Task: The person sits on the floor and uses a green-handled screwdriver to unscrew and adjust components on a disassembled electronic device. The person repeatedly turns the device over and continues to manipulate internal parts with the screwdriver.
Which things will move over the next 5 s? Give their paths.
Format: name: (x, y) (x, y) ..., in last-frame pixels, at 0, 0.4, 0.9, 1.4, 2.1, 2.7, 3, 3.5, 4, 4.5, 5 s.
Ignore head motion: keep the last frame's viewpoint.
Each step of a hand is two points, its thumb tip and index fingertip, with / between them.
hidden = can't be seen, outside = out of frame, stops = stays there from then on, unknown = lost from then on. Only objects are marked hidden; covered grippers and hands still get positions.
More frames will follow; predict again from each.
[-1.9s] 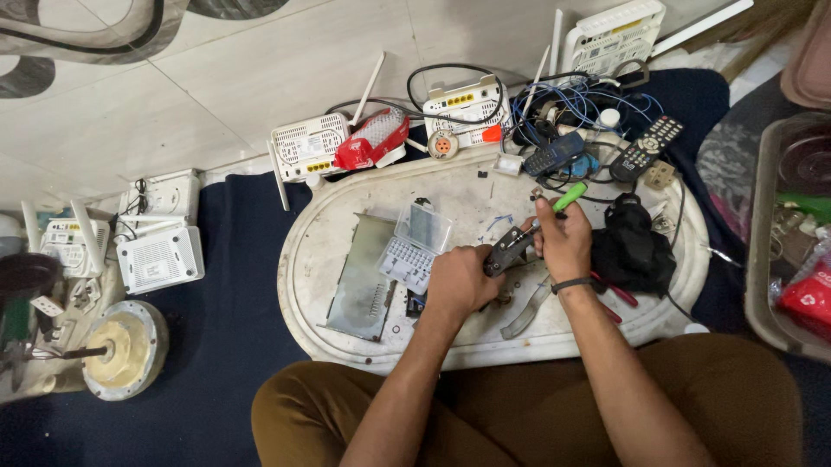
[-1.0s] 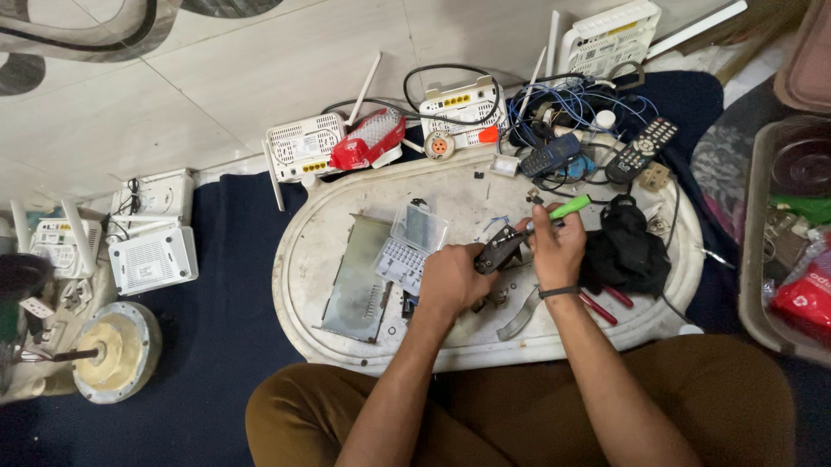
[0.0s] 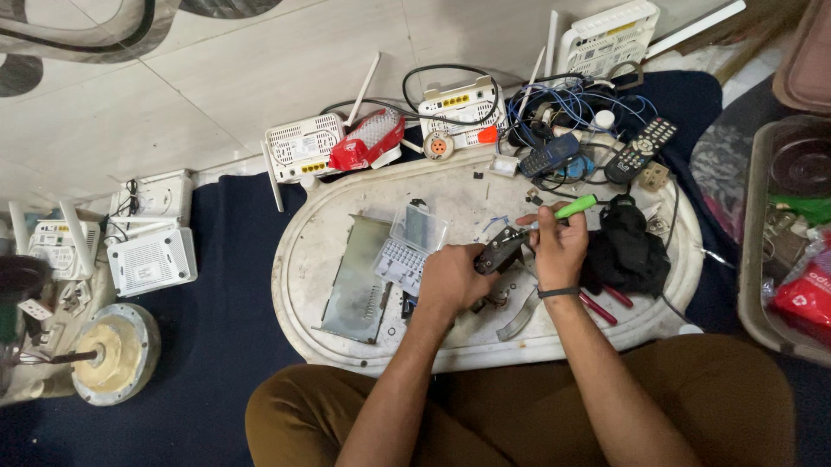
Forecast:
right hand: (543, 207)/(547, 212) (537, 211)/(539, 213) (542, 205)/(540, 206) (536, 203)/(531, 205) (538, 210)/(549, 216) (534, 210)/(545, 219) (543, 206)/(546, 219) (538, 209)/(541, 219) (534, 213)/(549, 224) (538, 205)/(547, 218) (541, 203)/(547, 214)

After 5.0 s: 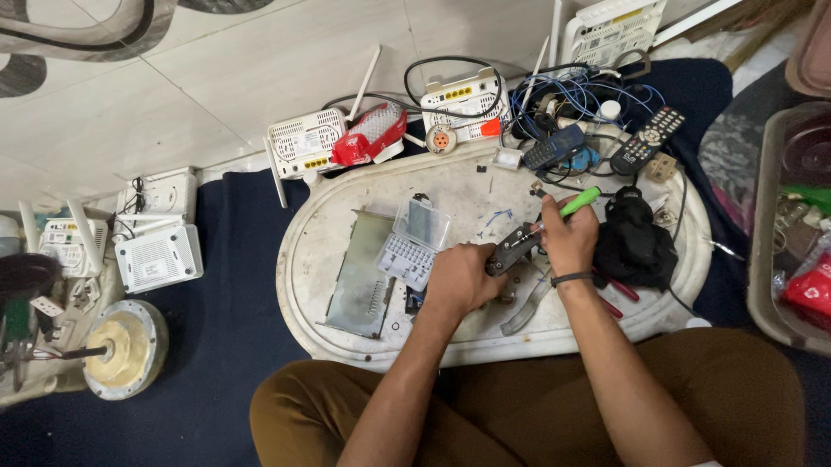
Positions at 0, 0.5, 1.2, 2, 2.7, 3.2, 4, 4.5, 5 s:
green-handled screwdriver: (561, 213) (559, 211) (561, 215) (562, 221) (572, 219) (556, 225) (569, 219) (550, 226) (564, 224)

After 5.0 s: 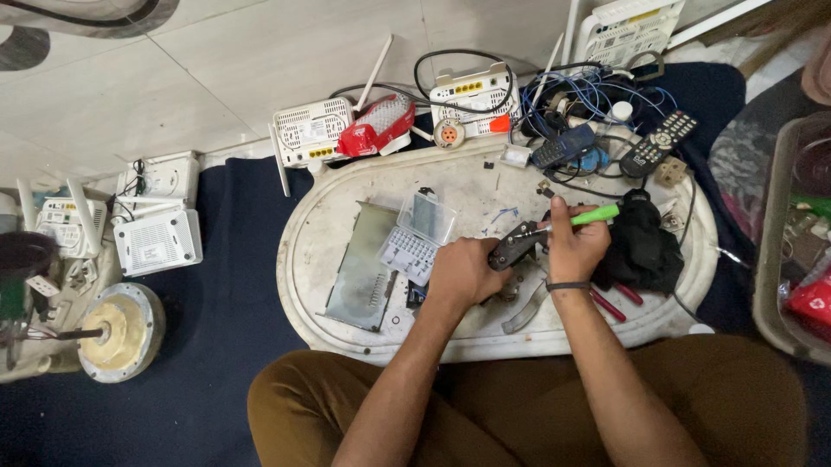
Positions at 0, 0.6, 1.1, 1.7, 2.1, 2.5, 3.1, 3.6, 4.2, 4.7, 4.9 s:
green-handled screwdriver: (571, 222) (567, 213) (565, 216) (561, 211) (558, 205) (572, 207) (601, 222) (605, 232) (579, 235) (554, 254) (555, 252)
black electronic device chassis: (509, 256) (510, 255) (512, 256) (515, 257) (520, 262) (518, 260) (512, 257) (484, 269) (486, 281) stops
left hand: (510, 270)/(496, 256) (510, 267)/(496, 258) (507, 272)/(494, 260) (510, 275)/(496, 261) (514, 281)/(500, 264) (514, 281)/(502, 260) (517, 267)/(510, 237) (492, 253)/(483, 221) (479, 239)/(468, 215) (480, 247)/(474, 228) (479, 244)/(471, 226)
right hand: (556, 201)/(567, 213) (549, 196)/(558, 211) (550, 195)/(561, 212) (550, 190)/(555, 206) (543, 186)/(551, 201) (559, 184)/(562, 201) (603, 195)/(594, 213) (606, 204)/(595, 223) (575, 213)/(562, 229) (537, 241)/(546, 259) (536, 239)/(545, 253)

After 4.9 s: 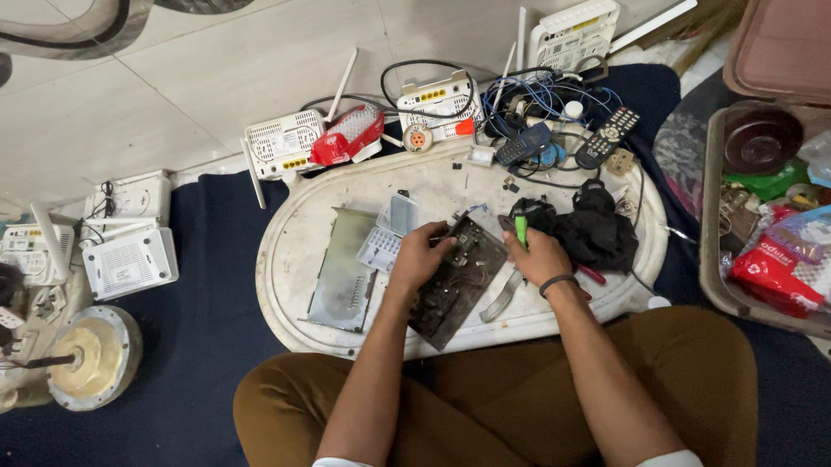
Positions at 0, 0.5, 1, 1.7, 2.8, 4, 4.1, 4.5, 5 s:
green-handled screwdriver: (523, 244) (519, 241) (502, 249) (510, 246) (503, 250) (493, 251) (493, 251) (497, 252) (509, 249)
left hand: (452, 241)/(444, 225) (442, 245)/(443, 234) (448, 249)/(448, 235) (457, 246)/(456, 233) (456, 249)/(460, 240) (458, 252)/(463, 242) (459, 251)/(464, 243) (451, 272)/(479, 257) (467, 264)/(478, 255)
right hand: (505, 233)/(514, 246) (499, 230)/(508, 228) (479, 266)/(488, 254) (490, 260)/(493, 248) stops

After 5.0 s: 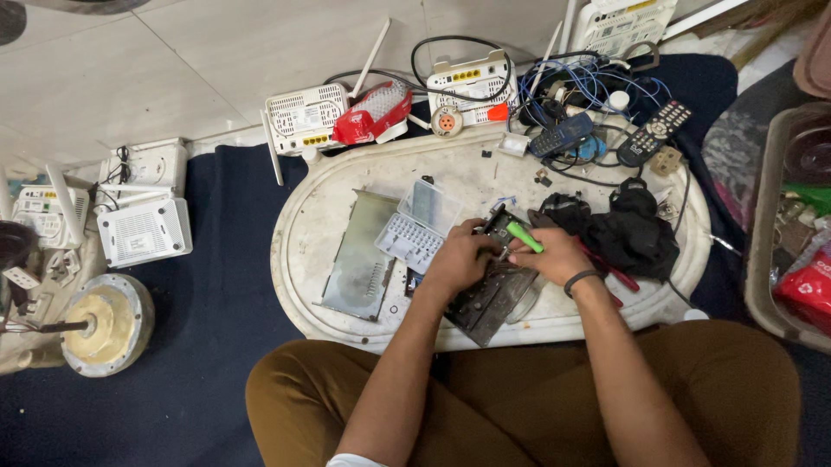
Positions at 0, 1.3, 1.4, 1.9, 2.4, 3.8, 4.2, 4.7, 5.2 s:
green-handled screwdriver: (532, 244) (534, 237) (534, 239) (531, 240) (528, 239) (519, 241) stops

